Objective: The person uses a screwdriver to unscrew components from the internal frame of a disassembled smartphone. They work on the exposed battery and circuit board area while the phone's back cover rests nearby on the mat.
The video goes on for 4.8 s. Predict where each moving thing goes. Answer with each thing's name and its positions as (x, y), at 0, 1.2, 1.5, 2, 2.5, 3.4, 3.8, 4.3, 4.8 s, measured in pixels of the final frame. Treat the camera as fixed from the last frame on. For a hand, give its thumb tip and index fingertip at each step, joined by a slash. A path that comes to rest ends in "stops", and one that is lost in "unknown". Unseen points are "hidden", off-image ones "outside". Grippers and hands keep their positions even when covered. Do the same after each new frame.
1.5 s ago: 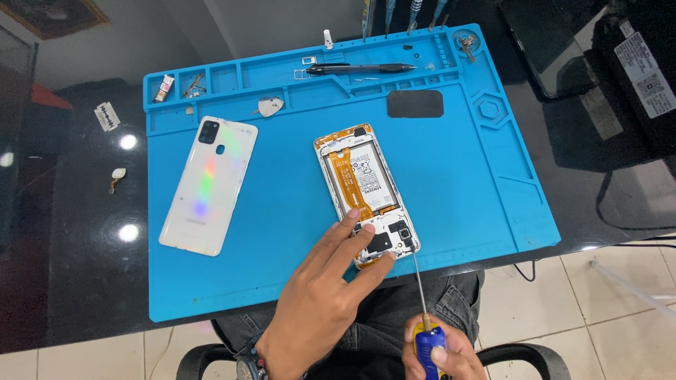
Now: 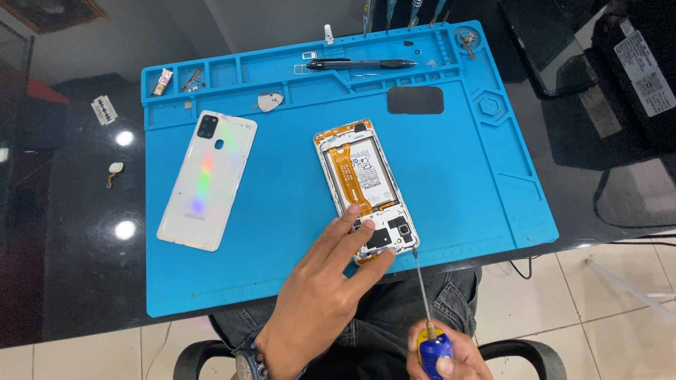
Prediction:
left hand: (366, 268)/(388, 252) (365, 266)/(389, 253) (365, 267)/(388, 253) (369, 268)/(388, 254) (366, 266)/(388, 254) (363, 264)/(384, 252) (375, 266)/(384, 245) (391, 263)/(396, 242) (402, 249)/(402, 254)
right hand: (437, 355)/(410, 345) (424, 344)/(401, 339) (434, 345)/(410, 340) (425, 346)/(401, 342) (433, 346)/(409, 340) (429, 347)/(406, 341) (425, 346)/(404, 342) (440, 348)/(416, 341) (437, 347)/(412, 343)

